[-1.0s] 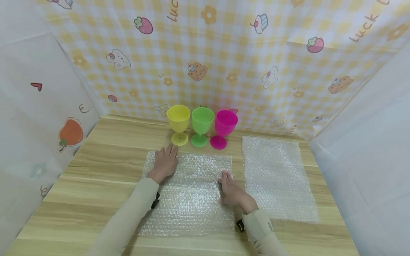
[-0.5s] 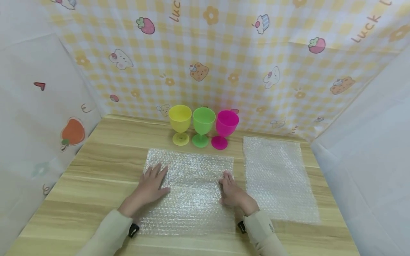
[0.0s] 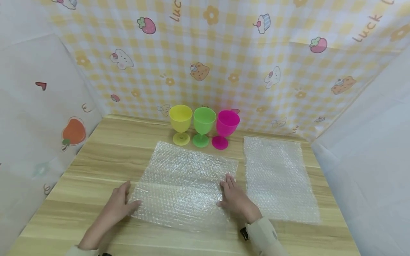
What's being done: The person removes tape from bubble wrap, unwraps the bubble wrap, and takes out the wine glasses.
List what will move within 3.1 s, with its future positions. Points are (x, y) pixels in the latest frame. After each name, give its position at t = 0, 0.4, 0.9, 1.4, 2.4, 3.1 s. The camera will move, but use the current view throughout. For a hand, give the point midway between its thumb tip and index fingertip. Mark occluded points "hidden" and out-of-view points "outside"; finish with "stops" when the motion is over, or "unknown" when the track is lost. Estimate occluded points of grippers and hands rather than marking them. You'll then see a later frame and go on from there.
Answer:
clear bubble wrap sheet: (186, 187) (183, 190) (183, 190) (199, 185) (281, 180) (282, 181)
left hand: (133, 194) (131, 201) (126, 197) (143, 186) (247, 205) (252, 201)
right hand: (217, 194) (220, 188) (230, 172) (252, 186) (321, 214) (324, 207)

